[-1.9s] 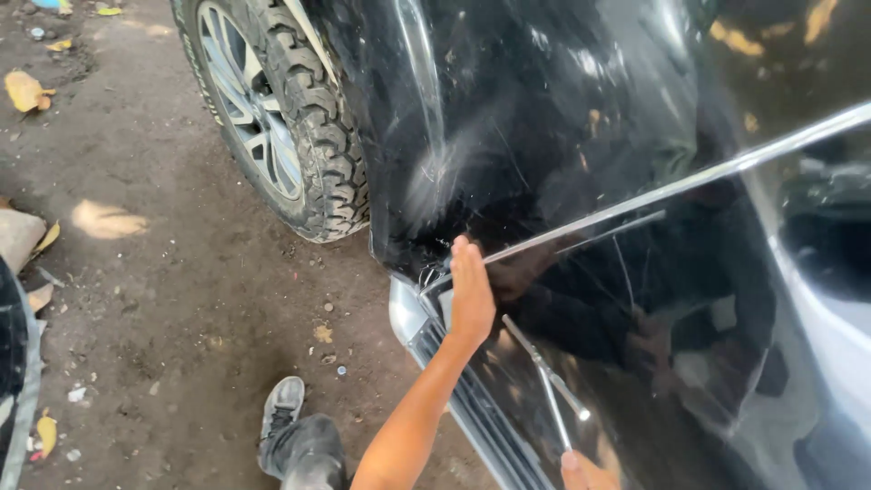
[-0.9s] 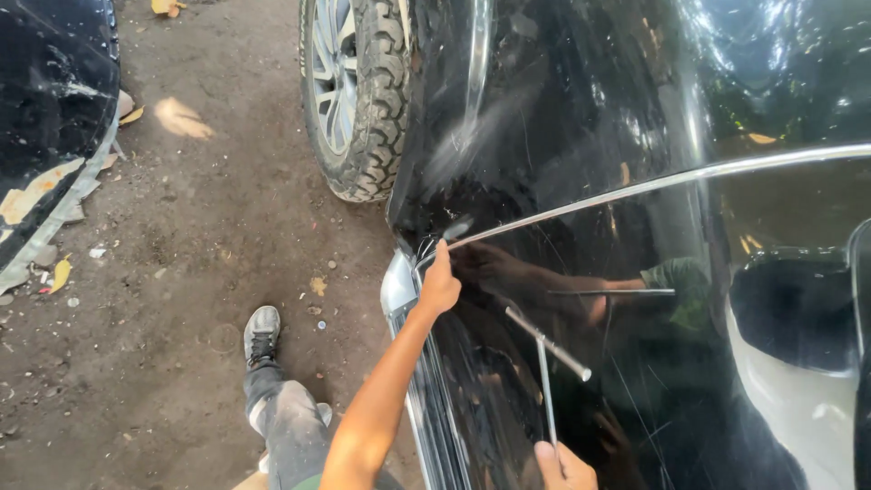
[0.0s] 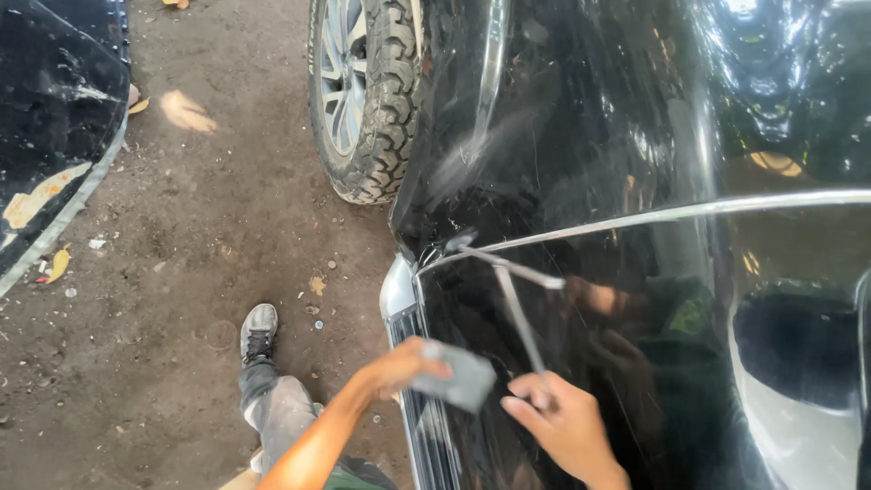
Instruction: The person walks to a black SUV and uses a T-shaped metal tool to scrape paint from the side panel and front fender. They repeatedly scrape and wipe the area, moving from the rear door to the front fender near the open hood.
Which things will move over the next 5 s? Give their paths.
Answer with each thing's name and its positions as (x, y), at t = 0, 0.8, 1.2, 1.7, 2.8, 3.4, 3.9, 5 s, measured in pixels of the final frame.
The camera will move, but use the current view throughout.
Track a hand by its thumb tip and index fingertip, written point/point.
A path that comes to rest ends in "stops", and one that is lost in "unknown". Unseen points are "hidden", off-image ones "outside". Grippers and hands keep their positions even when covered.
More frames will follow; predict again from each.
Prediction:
T-shaped metal wrench: (514, 305) (662, 332) (567, 279) (593, 264) (552, 279) (556, 275) stops
small gray piece of sandpaper: (455, 376) (461, 246) (461, 244) (474, 216) (450, 248) (448, 243) (456, 242) (447, 244)
left hand: (446, 375)/(457, 364) (478, 241)/(452, 217) (484, 232)/(460, 206) (491, 234)/(469, 204) (459, 242)/(441, 226) (458, 239)/(440, 218) (467, 233)/(446, 210) (456, 248)/(436, 229)
right hand: (511, 402)/(520, 390) (677, 417)/(679, 435) (599, 387)/(589, 383) (621, 375)/(606, 373) (597, 369)/(588, 364) stops

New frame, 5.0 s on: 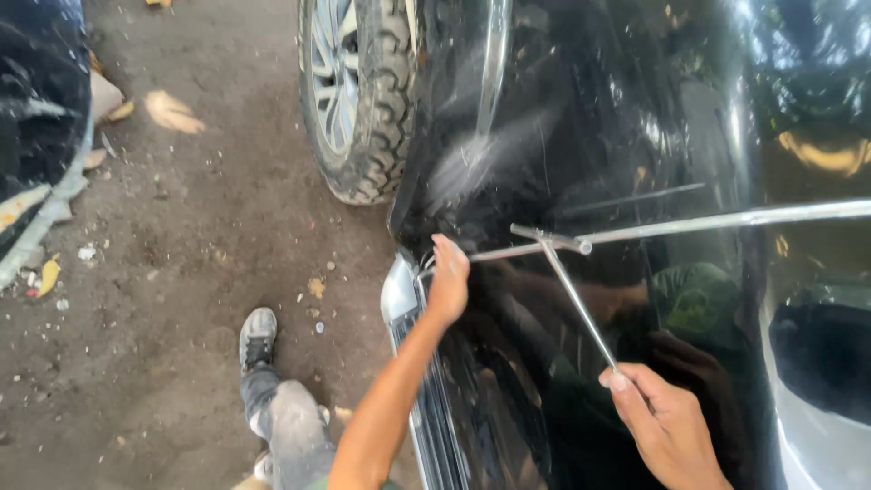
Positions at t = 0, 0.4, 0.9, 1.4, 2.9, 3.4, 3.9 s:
T-shaped metal wrench: (569, 286) (572, 286) (565, 291) (573, 287) (587, 280) stops
small gray piece of sandpaper: (453, 253) (450, 253) (480, 255) (456, 242) (457, 222) (458, 226) (472, 206)
left hand: (463, 256)/(440, 237) (460, 244)/(440, 235) (514, 268)/(493, 228) (461, 242)/(456, 230) (480, 259)/(467, 221) (485, 264)/(477, 229) (490, 259)/(483, 212)

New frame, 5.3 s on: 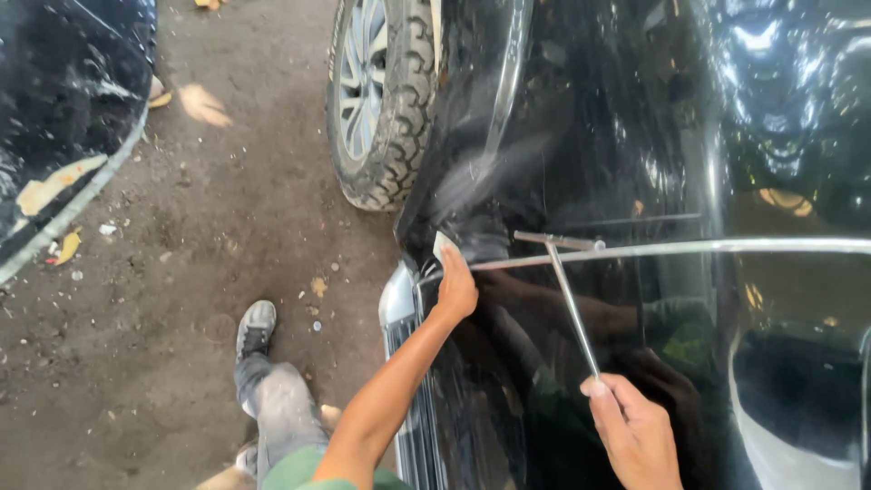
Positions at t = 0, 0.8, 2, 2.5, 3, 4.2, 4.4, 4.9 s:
T-shaped metal wrench: (565, 287) (558, 292) (560, 294) (562, 305) (556, 296) (554, 292) (555, 290) (550, 300)
small gray piece of sandpaper: (445, 248) (453, 249) (430, 267) (423, 266) (445, 252) (482, 253) (445, 252) (441, 249)
left hand: (470, 284)/(452, 242) (461, 295)/(453, 254) (445, 303)/(431, 269) (443, 296)/(429, 262) (459, 292)/(455, 252) (491, 296)/(490, 257) (456, 281)/(449, 250) (465, 291)/(448, 251)

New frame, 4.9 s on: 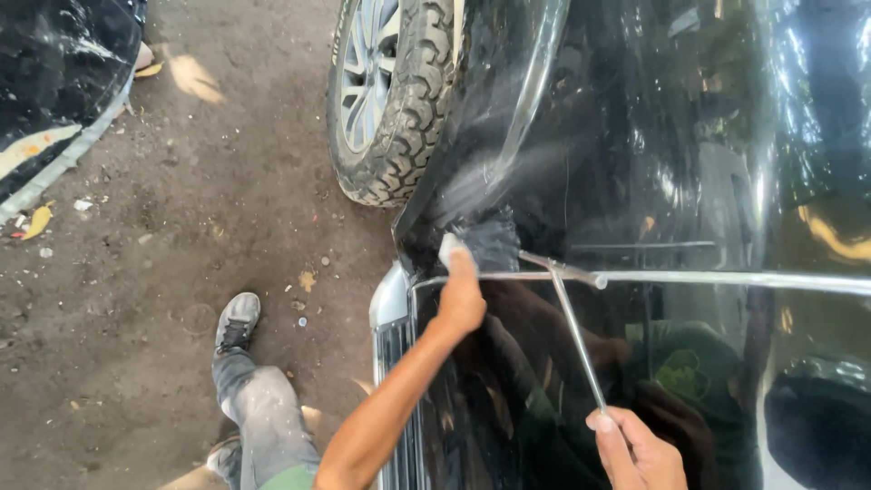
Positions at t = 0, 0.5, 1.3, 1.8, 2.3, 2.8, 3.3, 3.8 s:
T-shaped metal wrench: (570, 317) (574, 312) (571, 311) (575, 306) (570, 310) (573, 303) (619, 256) (619, 257)
small gray piece of sandpaper: (450, 250) (434, 258) (466, 221) (492, 203) (504, 235) (470, 240) (545, 354) (563, 356)
left hand: (473, 297)/(457, 253) (452, 285)/(443, 251) (473, 263)/(473, 224) (496, 261)/(502, 214) (499, 287)/(514, 240) (467, 284)/(472, 236) (516, 284)/(519, 248) (502, 252)/(476, 222)
right hand: (601, 420)/(595, 420) (604, 417)/(594, 418) (606, 421)/(596, 420) (607, 422)/(599, 422) (603, 415)/(592, 414) (597, 412)/(587, 413) (556, 362)/(587, 377) (572, 366)/(604, 380)

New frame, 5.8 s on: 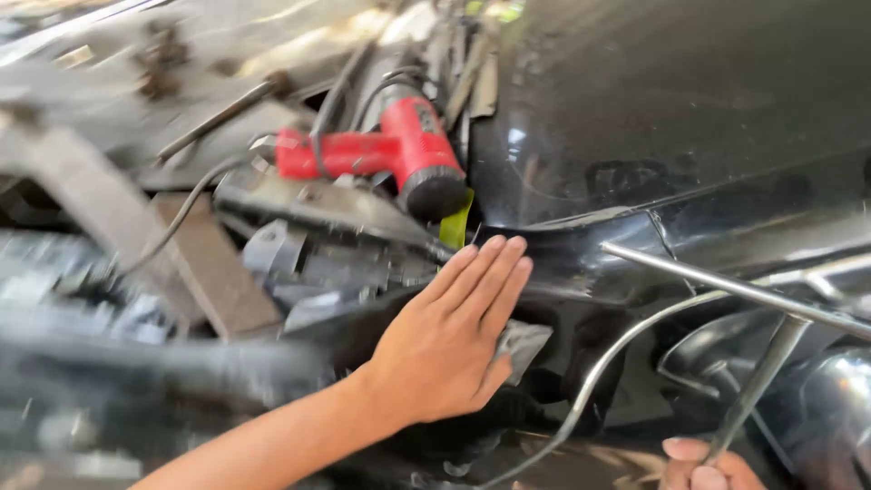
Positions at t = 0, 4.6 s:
T-shaped metal wrench: (773, 359) (553, 319)
left hand: (507, 356)/(518, 259) outside
right hand: (707, 472)/(679, 451) (440, 478)/(481, 470)

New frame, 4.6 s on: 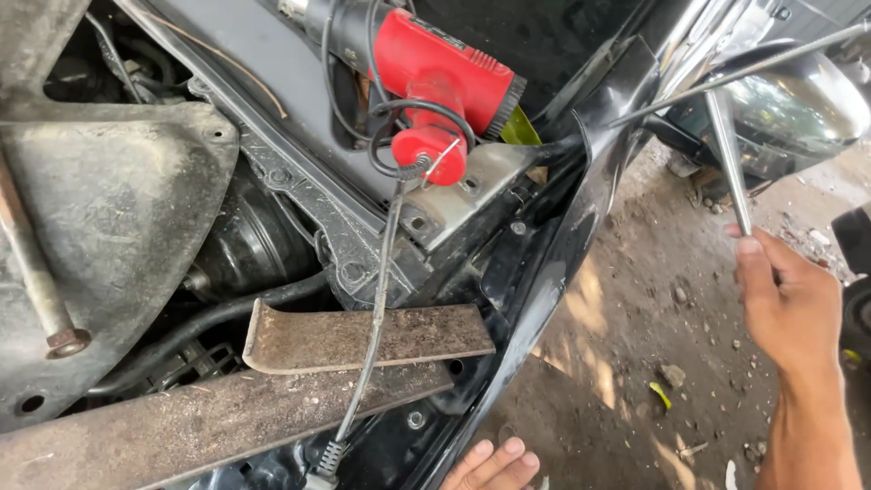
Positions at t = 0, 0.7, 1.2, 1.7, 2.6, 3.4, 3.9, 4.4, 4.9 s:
T-shaped metal wrench: (724, 133) (745, 133) (740, 136) (714, 134) (719, 141) (716, 119) (764, 110) (760, 107) (718, 127)
small gray piece of sandpaper: hidden (512, 459) (642, 249) (639, 232) (641, 205) (636, 228) (643, 216) (643, 217) (640, 234)
left hand: outside/(529, 476) (494, 461)/(491, 439) (639, 255)/(629, 189) (636, 250)/(630, 182) (637, 215)/(631, 147) (628, 232)/(626, 162) (633, 222)/(634, 156) (637, 217)/(631, 160) (629, 238)/(627, 170)
right hand: (745, 247)/(737, 231) (768, 239)/(752, 220) (779, 233)/(768, 210) (765, 226)/(753, 205) (767, 220)/(757, 200) (769, 207)/(754, 198) (797, 202)/(788, 180) (794, 205)/(776, 185) (770, 210)/(763, 188)

